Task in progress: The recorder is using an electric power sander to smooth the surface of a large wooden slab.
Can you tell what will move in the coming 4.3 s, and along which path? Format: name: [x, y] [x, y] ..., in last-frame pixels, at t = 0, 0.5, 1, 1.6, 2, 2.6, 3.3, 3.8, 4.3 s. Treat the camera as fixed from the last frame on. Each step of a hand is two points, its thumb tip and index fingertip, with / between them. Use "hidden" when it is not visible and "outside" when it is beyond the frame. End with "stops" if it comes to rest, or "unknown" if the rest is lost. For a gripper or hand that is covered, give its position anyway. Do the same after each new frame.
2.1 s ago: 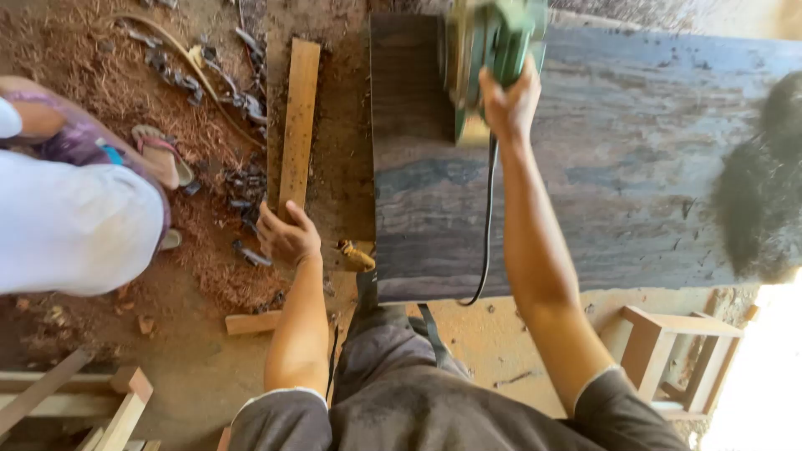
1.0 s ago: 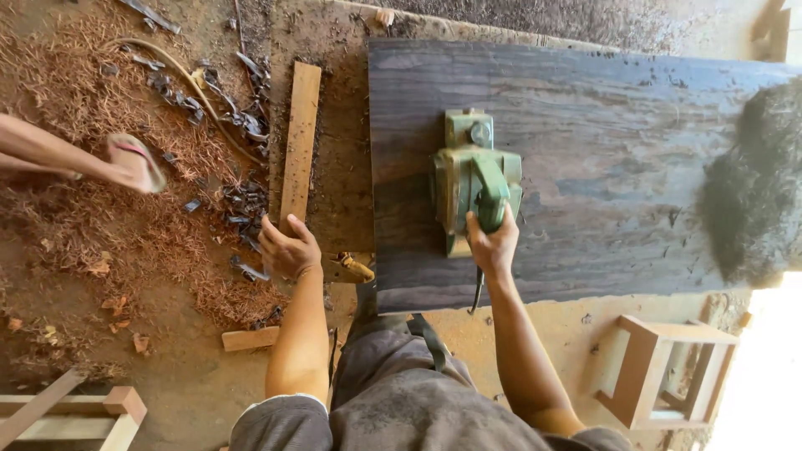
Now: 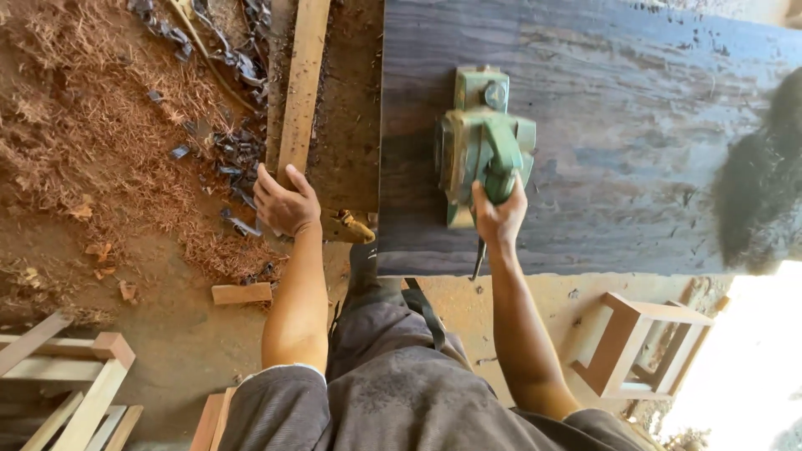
green electric planer: [485, 148] [513, 67] [487, 296] [495, 265] [491, 276] [487, 300] [519, 147] [530, 110] [535, 70]
left hand: [286, 166]/[258, 164] [286, 171]/[258, 168] [364, 186]/[330, 175] [373, 187]/[339, 177] [375, 188]/[340, 178] [377, 187]/[342, 177] [380, 189]/[346, 181] stops
right hand: [479, 183]/[489, 172] [513, 82]/[524, 74] [481, 336]/[491, 327] [487, 300]/[497, 289] [482, 310]/[493, 299] [477, 341]/[487, 332] [507, 174]/[520, 168] [517, 143]/[533, 130] [525, 102]/[543, 92]

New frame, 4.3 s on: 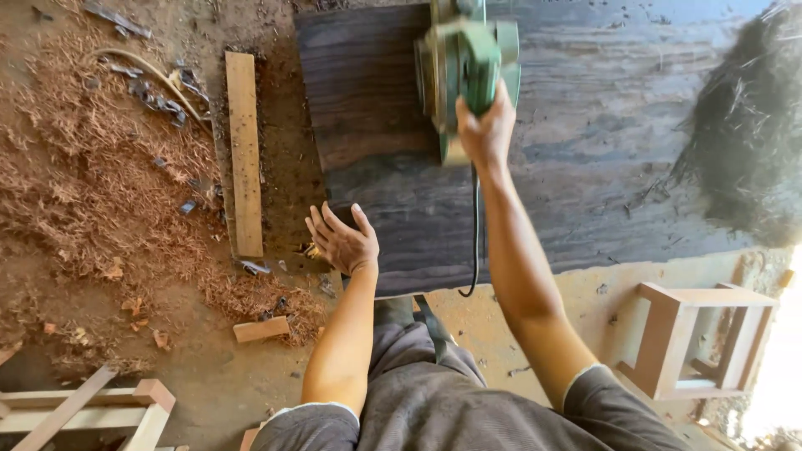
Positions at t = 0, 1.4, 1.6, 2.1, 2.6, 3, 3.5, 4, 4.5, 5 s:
green electric planer: [466, 65] [472, 138] [470, 218] [476, 295] [471, 143] [473, 58] [469, 46] [469, 194] [465, 54] [479, 153]
right hand: [464, 96]/[478, 84] [471, 163]/[479, 154] [468, 250]/[478, 240] [471, 336]/[481, 328] [466, 170]/[480, 162] [467, 71]/[479, 57] [463, 62]/[475, 54] [464, 227]/[473, 218] [462, 69]/[475, 59] [475, 187]/[486, 177]

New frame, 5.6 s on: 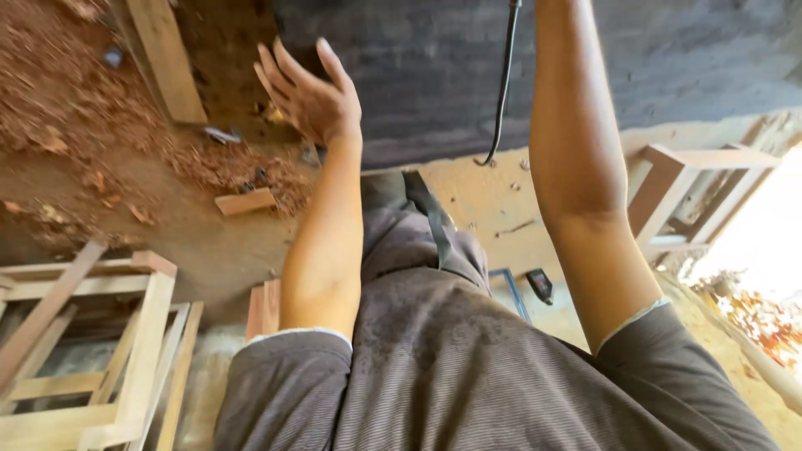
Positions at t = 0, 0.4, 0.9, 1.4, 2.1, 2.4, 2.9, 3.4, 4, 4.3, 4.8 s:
green electric planer: [495, 61] [498, 110] [476, 190] [480, 11] outside outside outside outside outside outside outside
left hand: [320, 41]/[273, 37] [332, 49]/[279, 48] [324, 44]/[277, 39] [320, 49]/[276, 48] [330, 41]/[283, 38] [332, 43]/[287, 40] [339, 49]/[294, 47] [345, 50]/[299, 47] [341, 53]/[296, 49] [346, 60]/[302, 55] [155, 34]/[166, 53]
right hand: [488, 11]/outside [492, 107]/[504, 98] [468, 238]/[479, 229] [467, 74]/[485, 61] outside outside outside outside outside outside outside

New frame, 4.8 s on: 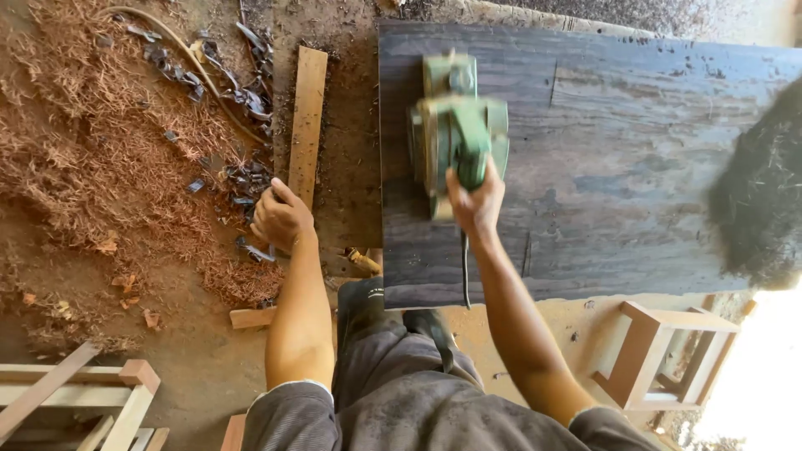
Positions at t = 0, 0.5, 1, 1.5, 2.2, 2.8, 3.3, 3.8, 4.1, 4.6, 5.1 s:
green electric planer: [457, 133] [423, 120] [397, 38] [445, 174] [461, 133] [486, 43] [501, 107] [538, 132] [554, 122] [554, 77] [543, 33]
left hand: [276, 179]/[272, 189] [271, 176]/[275, 186] [272, 174]/[277, 185] [275, 174]/[279, 183] [273, 176]/[278, 185] [269, 174]/[275, 187] [263, 173]/[266, 183] [317, 158]/[284, 155] [298, 160]/[270, 165] [298, 165]/[272, 172] [305, 168]/[278, 174]
right hand: [451, 170]/[464, 158] [421, 162]/[427, 147] [392, 68]/[402, 52] [439, 213]/[449, 204] [457, 169]/[468, 157] [482, 55]/[492, 51] [496, 135]/[508, 125] [531, 163]/[542, 151] [544, 153]/[554, 143] [542, 115]/[555, 98] [538, 54]/[547, 45]

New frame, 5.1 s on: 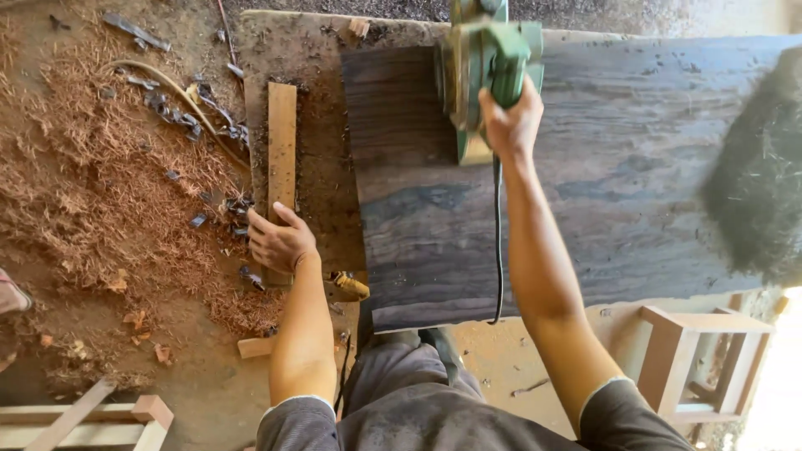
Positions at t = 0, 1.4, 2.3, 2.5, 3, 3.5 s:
green electric planer: [490, 69] [434, 92] [384, 147] [371, 69] [456, 238] [590, 337]
left hand: [273, 204]/[247, 210] [284, 206]/[257, 210] [283, 203]/[255, 206] [285, 203]/[258, 206] [289, 200]/[261, 205] [271, 221]/[248, 214]
right hand: [487, 89]/[496, 81] [433, 124]/[441, 113] [382, 187]/[392, 176] [371, 101]/[378, 91] [465, 270]/[473, 262] [605, 348]/[615, 339]

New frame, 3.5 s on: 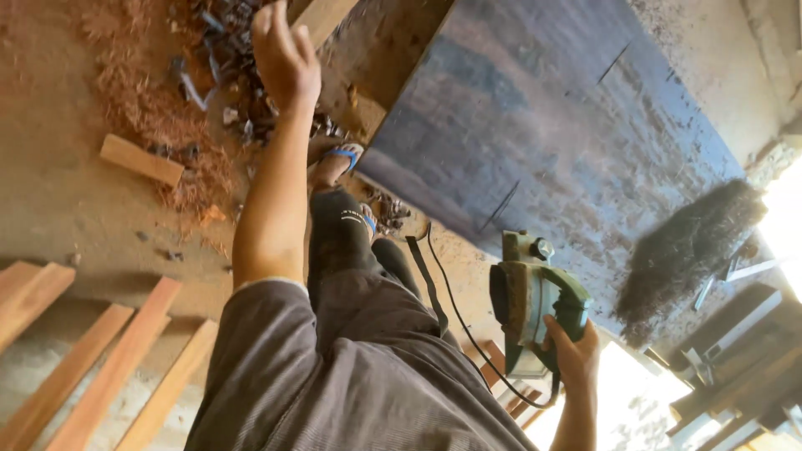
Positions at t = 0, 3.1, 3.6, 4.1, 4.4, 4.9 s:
green electric planer: [536, 304] hidden hidden [596, 294] [527, 278] [456, 261]
left hand: [304, 36]/[282, 9] [303, 332]/[296, 337] [313, 301]/[308, 309] [342, 254]/[340, 256] [374, 161]/[355, 143] [380, 118]/[344, 105]

